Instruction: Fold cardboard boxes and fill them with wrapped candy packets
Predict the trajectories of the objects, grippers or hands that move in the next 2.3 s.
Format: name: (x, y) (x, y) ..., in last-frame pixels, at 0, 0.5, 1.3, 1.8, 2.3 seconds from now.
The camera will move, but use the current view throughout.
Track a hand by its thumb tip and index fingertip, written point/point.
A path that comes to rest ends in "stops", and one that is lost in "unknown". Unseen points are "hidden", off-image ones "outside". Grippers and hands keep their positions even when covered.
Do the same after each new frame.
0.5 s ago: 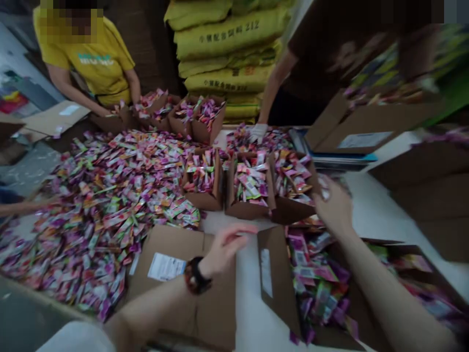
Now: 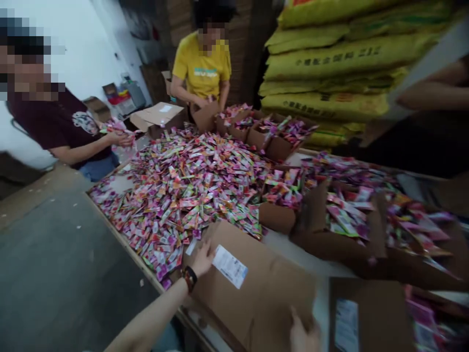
brown cardboard box with label: (253, 288) (163, 233) (128, 233) (125, 231) (137, 231)
left hand: (214, 258)/(212, 249) (110, 216)/(121, 210) (88, 227)/(95, 212) (81, 225)/(97, 209) (109, 220)/(114, 230)
right hand: (291, 304)/(299, 307) (193, 245)/(209, 239) (169, 225)/(174, 226) unknown

